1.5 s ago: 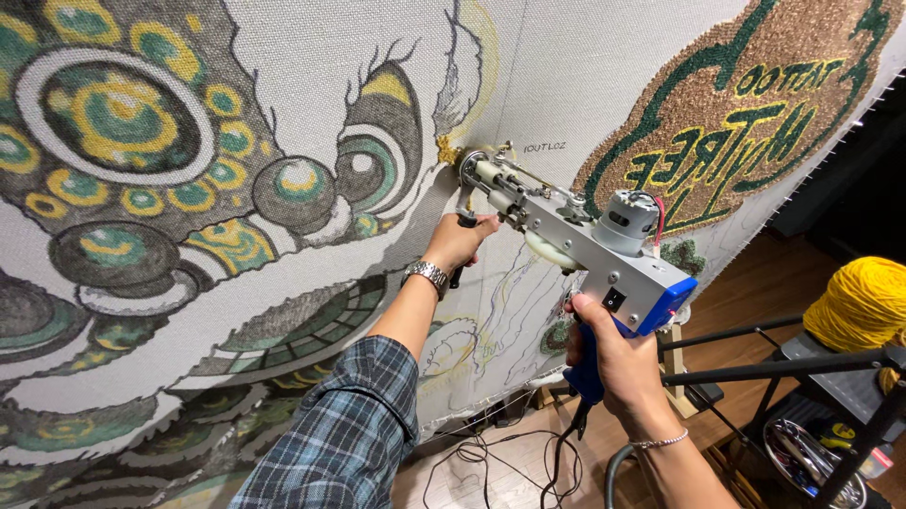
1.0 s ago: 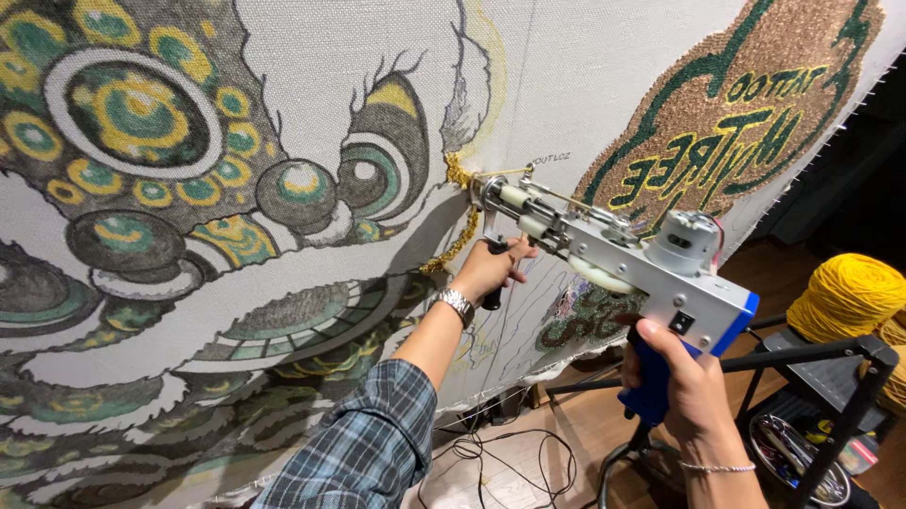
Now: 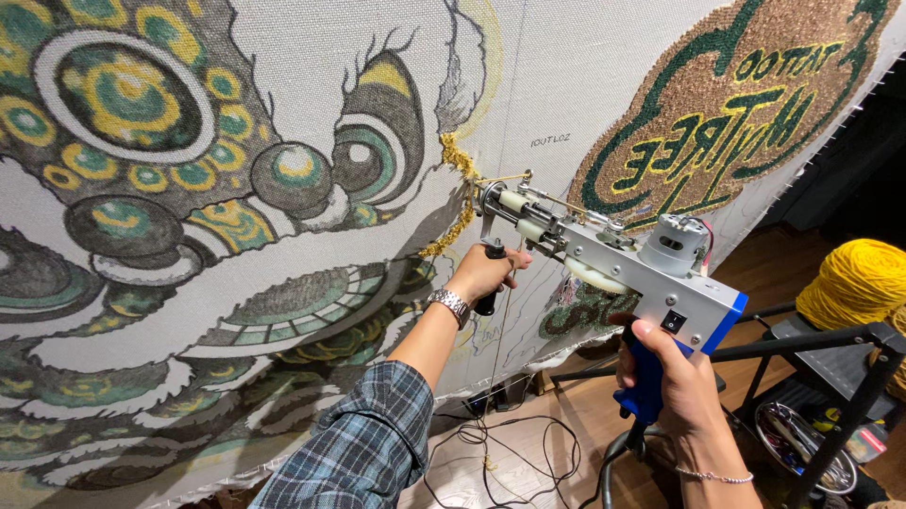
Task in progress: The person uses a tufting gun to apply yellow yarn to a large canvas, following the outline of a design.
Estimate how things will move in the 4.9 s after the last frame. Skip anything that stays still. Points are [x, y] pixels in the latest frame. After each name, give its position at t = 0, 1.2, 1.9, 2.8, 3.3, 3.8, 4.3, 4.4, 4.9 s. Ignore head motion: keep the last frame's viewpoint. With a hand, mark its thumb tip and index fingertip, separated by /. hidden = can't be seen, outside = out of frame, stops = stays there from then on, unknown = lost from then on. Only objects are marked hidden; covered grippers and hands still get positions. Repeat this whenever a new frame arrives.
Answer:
silver and blue tufting gun: [623, 269] [567, 244] [566, 234] [630, 254] [624, 269] [618, 264] [579, 245] [567, 244] [566, 233]
left hand: [526, 258]/[525, 265] [486, 216]/[485, 222] [488, 201]/[481, 217] [531, 229]/[531, 229] [528, 250]/[528, 260] [529, 253]/[522, 259] [504, 228]/[501, 228] [496, 221]/[496, 225] [489, 208]/[487, 208]
right hand: [639, 326]/[617, 322] [554, 295]/[557, 308] [557, 280]/[555, 293] [652, 314]/[635, 312] [647, 327]/[620, 321] [642, 322]/[628, 327] [587, 299]/[594, 299] [573, 296]/[581, 297] [562, 276]/[565, 282]

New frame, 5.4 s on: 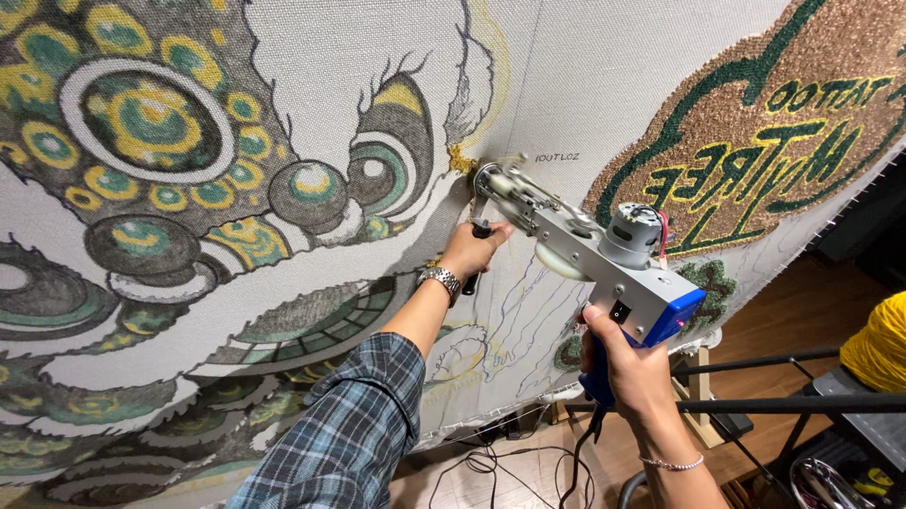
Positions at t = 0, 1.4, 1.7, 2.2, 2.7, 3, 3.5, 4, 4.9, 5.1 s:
silver and blue tufting gun: [592, 260] [652, 312] [649, 309] [630, 296] [580, 278] [577, 273] [573, 268] [575, 269] [699, 305] [708, 313]
left hand: [510, 230]/[509, 229] [551, 293]/[544, 304] [550, 295]/[542, 303] [541, 277]/[534, 286] [512, 247]/[505, 256] [511, 238]/[506, 248] [510, 234]/[507, 241] [511, 231]/[490, 238] [578, 283]/[571, 287] [584, 292]/[576, 291]
right hand: [590, 313]/[589, 321] [688, 383]/[652, 371] [680, 377]/[667, 375] [648, 358]/[624, 354] [582, 330]/[586, 340] [580, 324]/[584, 334] [574, 321]/[580, 335] [576, 319]/[580, 324] [736, 380]/[695, 360] [750, 395]/[695, 365]

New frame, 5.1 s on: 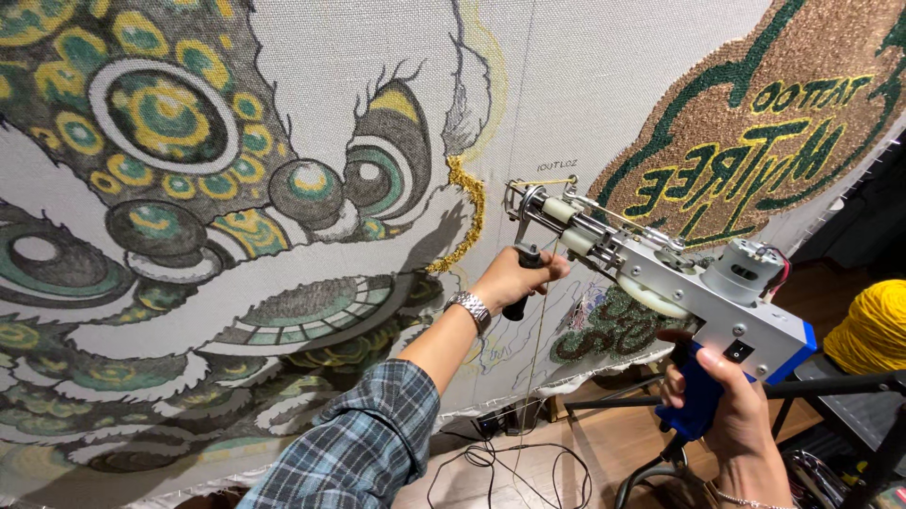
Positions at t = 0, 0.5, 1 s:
silver and blue tufting gun: [675, 287] [693, 308] [667, 312]
left hand: [565, 271]/[560, 271] [471, 204]/[475, 156] [474, 172]/[477, 155]
right hand: [706, 357]/[663, 335] [726, 376]/[685, 361] [700, 380]/[665, 364]

